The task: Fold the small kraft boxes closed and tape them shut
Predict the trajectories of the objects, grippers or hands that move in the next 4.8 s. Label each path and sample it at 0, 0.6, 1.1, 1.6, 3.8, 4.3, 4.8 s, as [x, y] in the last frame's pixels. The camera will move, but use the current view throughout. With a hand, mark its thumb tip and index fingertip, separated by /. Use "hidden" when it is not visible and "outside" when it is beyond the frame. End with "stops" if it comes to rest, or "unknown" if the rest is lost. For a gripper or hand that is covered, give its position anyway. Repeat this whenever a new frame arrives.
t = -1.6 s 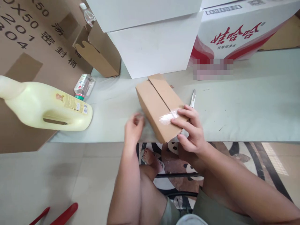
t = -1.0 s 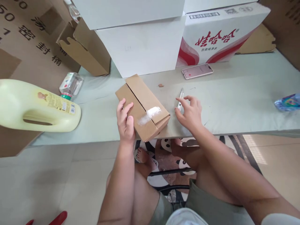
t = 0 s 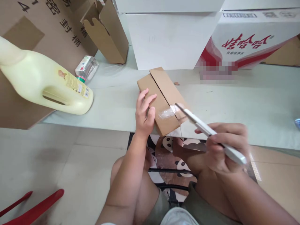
small kraft box: [163, 100] [164, 101] [167, 101] [162, 100] [163, 114] [159, 103] outside
white utility knife: [211, 133] [197, 132] [204, 134] [215, 119] hidden hidden [187, 109]
left hand: [152, 107]/[156, 97] [152, 107]/[156, 97] [152, 105]/[155, 96] [144, 104]/[148, 94] [130, 103]/[132, 105] [117, 95]/[126, 94] [108, 98]/[115, 102]
right hand: [208, 145]/[204, 133] [195, 145]/[192, 134] [203, 145]/[197, 137] [209, 130]/[205, 129] [197, 109]/[195, 109] [196, 111]/[192, 115] outside

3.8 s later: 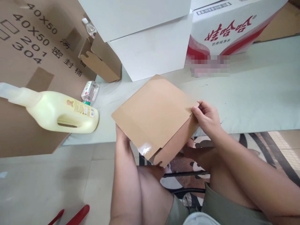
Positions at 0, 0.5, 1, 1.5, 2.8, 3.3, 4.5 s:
small kraft box: [157, 119] [149, 109] [283, 72] [285, 34] stops
small kraft box: [102, 59] [102, 59] [102, 59] [102, 59] [99, 64] [109, 80] [166, 113]
left hand: [127, 114]/[130, 116] [113, 111]/[122, 108] [107, 115]/[114, 117] [115, 111]/[121, 112] [97, 124]/[99, 134] [92, 126]/[94, 136] [135, 112]/[132, 102]
right hand: [190, 107]/[190, 107] [188, 110]/[188, 113] outside outside [96, 81]/[91, 73] [106, 88]/[104, 87] [190, 119]/[195, 92]

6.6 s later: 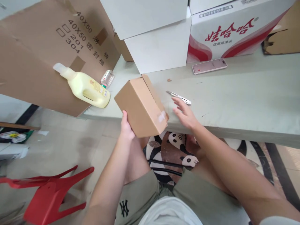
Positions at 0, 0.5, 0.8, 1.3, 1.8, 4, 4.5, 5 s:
white utility knife: [180, 98] [180, 98] [177, 98] [192, 89] [201, 116] [182, 101] stops
small kraft box: [142, 106] [158, 105] [157, 109] [166, 105] [165, 104] [149, 108] [155, 98] [161, 109]
left hand: [125, 109]/[138, 107] [148, 90]/[144, 77] [154, 89]/[155, 81] [159, 87]/[156, 78] [157, 86]/[156, 78] [129, 105]/[132, 107] [136, 105]/[132, 96] [139, 108]/[136, 104]
right hand: [171, 109]/[169, 99] [174, 114]/[168, 102] [176, 105]/[174, 97] [190, 98]/[188, 90] [188, 119]/[186, 116] [168, 120]/[170, 102] [176, 110]/[186, 90] [194, 98]/[191, 98]

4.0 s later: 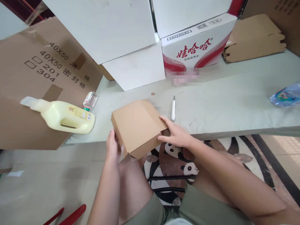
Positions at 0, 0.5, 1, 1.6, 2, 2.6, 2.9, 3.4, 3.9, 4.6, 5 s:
small kraft box: [138, 127] [141, 117] [149, 127] [154, 112] [184, 93] [209, 47] stops
small kraft box: [106, 72] [106, 72] [106, 72] [106, 72] [106, 72] [106, 72] [106, 72] [106, 72] [103, 69] [121, 125] [134, 119]
left hand: [116, 129]/[120, 130] [121, 130]/[117, 120] [127, 130]/[123, 126] [120, 112]/[123, 109] [116, 112]/[120, 112] [105, 114]/[109, 115] [97, 118]/[99, 119] [85, 128]/[87, 132] [87, 120]/[91, 120] [77, 128]/[85, 121] [91, 118]/[104, 121]
right hand: [159, 138]/[158, 117] [164, 126]/[170, 105] [178, 113]/[176, 112] [183, 108]/[184, 113] [201, 102]/[212, 103] [242, 54]/[250, 50] [175, 84]/[176, 80] [103, 92]/[102, 89] [96, 72]/[98, 72] [119, 118]/[117, 121] [141, 116]/[134, 109]

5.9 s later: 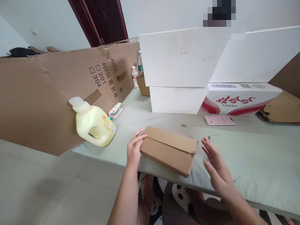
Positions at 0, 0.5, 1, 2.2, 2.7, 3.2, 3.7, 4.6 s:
white utility knife: [209, 138] [209, 138] [209, 138] [228, 175] [225, 175] [215, 153] [202, 140] [202, 140]
small kraft box: [168, 150] [179, 136] [180, 144] [180, 142] [181, 144] [174, 143] [181, 136] [179, 151]
left hand: [141, 139]/[146, 136] [156, 139]/[164, 147] [165, 143]/[161, 131] [175, 147]/[178, 138] [173, 147]/[176, 139] [159, 142]/[162, 134] [163, 141]/[158, 136] [155, 140]/[154, 141]
right hand: [202, 161]/[201, 143] [193, 167]/[197, 142] [196, 157]/[189, 147] [220, 171]/[210, 164] [216, 168]/[206, 167] [216, 157]/[211, 146] [201, 160]/[196, 147] [222, 148]/[219, 148]

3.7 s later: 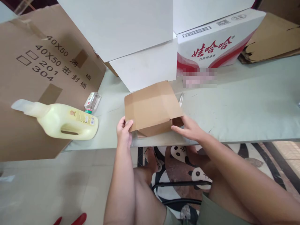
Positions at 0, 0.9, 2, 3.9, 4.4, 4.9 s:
small kraft box: [153, 109] [157, 123] outside stops
small kraft box: [112, 69] [112, 69] [112, 69] [103, 64] [131, 104] [155, 121]
left hand: [133, 120]/[130, 117] [127, 121]/[129, 121] [130, 116]/[130, 116] [98, 115]/[104, 114] [99, 133]/[104, 135] [110, 130]/[116, 125]
right hand: [172, 126]/[168, 115] [189, 109]/[189, 109] outside [95, 71]/[102, 72] [124, 109]/[132, 114] [170, 123]/[170, 113]

